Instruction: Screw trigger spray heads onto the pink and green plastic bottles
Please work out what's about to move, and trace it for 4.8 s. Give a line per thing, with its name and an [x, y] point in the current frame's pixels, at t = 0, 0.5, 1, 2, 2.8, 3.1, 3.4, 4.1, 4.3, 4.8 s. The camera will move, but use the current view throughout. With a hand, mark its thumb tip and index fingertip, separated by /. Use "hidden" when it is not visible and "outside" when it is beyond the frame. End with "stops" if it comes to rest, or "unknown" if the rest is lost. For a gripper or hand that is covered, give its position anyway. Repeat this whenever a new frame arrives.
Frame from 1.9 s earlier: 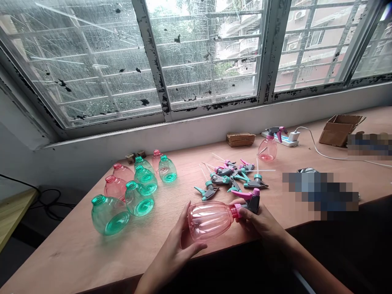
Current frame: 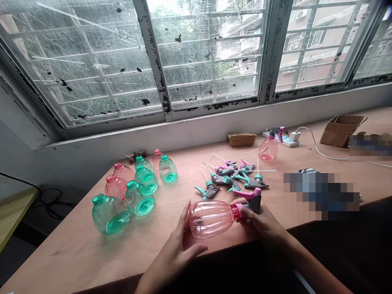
left hand: [204, 242]/[188, 202] [203, 239]/[189, 201] [203, 240]/[190, 202] [198, 234]/[191, 205] [202, 239]/[187, 201] [200, 237]/[191, 204] [203, 239]/[188, 201] [202, 239]/[188, 202] [202, 239]/[190, 202] [201, 236]/[189, 201]

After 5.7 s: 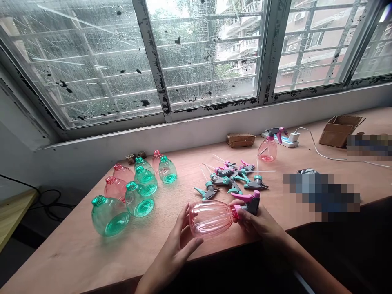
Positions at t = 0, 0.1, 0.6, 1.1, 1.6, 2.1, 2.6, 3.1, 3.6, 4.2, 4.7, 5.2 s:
pink plastic bottle: [211, 219] [211, 220] [211, 218] [211, 221] [211, 225] [211, 221] [212, 222] [212, 226] [211, 228] [211, 227] [210, 224] [211, 223]
left hand: [199, 237]/[189, 204] [201, 239]/[191, 204] [200, 237]/[189, 202] [202, 239]/[190, 204] [203, 251]/[190, 205] [203, 242]/[187, 202] [204, 247]/[192, 206] [203, 250]/[193, 208] [201, 243]/[192, 207] [205, 255]/[195, 211] [206, 251]/[194, 209] [207, 246]/[195, 209]
right hand: [236, 209]/[229, 204] [236, 209]/[229, 203] [236, 207]/[230, 207] [236, 209]/[235, 219] [237, 209]/[235, 219] [237, 208]/[228, 209] [239, 210]/[233, 220] [238, 214]/[227, 211] [240, 210]/[227, 214] [238, 208]/[235, 228] [236, 205]/[235, 226] [235, 204]/[236, 217]

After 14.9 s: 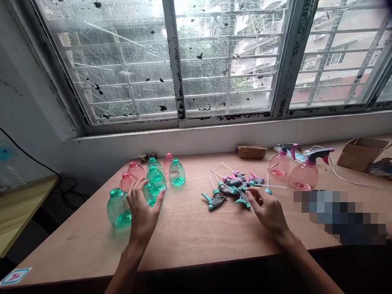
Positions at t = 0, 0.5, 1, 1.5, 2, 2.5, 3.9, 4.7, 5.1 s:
green plastic bottle: [151, 196] [183, 215] [189, 212] [193, 210] [179, 206] [180, 208] [205, 217] [206, 224] [209, 223]
teal and grey trigger spray head: [243, 198] [241, 204] [240, 206] [240, 204] [240, 199] [251, 194] [242, 227] stops
left hand: [161, 189]/[152, 179] [188, 217]/[177, 193] unknown
right hand: [246, 194]/[244, 193] [236, 206]/[233, 200] [234, 215]/[232, 198] [237, 208]/[235, 197] [245, 205]/[233, 199] [257, 195]/[250, 189] [235, 214]/[227, 211] [231, 234]/[230, 224] [231, 228]/[232, 223]

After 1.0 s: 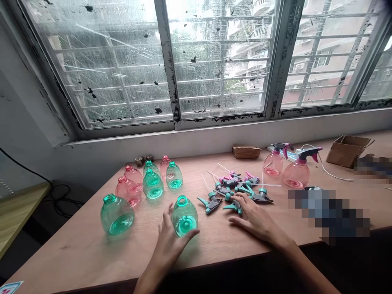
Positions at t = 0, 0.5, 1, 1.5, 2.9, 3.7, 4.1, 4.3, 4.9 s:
green plastic bottle: [186, 215] [191, 212] [177, 209] [178, 211] [203, 219] [204, 226] stops
teal and grey trigger spray head: [236, 207] [237, 204] [237, 200] [247, 194] [239, 227] stops
right hand: [231, 215]/[229, 199] [234, 208]/[232, 197] [241, 205]/[230, 200] [253, 195]/[246, 189] [231, 215]/[224, 212] [228, 234]/[228, 225] [228, 229]/[229, 223] stops

